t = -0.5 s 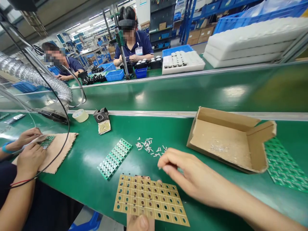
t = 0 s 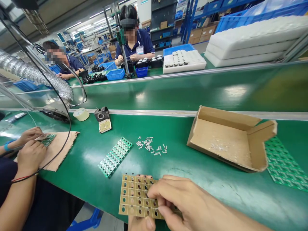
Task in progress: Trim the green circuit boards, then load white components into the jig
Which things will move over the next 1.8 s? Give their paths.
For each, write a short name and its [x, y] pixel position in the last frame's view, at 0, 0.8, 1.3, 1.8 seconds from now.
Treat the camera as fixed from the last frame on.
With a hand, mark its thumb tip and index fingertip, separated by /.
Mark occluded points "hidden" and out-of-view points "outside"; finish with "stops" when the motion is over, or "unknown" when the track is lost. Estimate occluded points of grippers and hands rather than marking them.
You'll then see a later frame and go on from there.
small white component: [147, 195] [148, 199] [150, 205] hidden
left hand: [144, 209]/[142, 184] [48, 134]/[57, 134] [103, 160]/[107, 155] [42, 135]/[42, 137]
right hand: [166, 203]/[151, 203] [165, 203]/[152, 208] [166, 206]/[157, 215] [166, 204]/[156, 209]

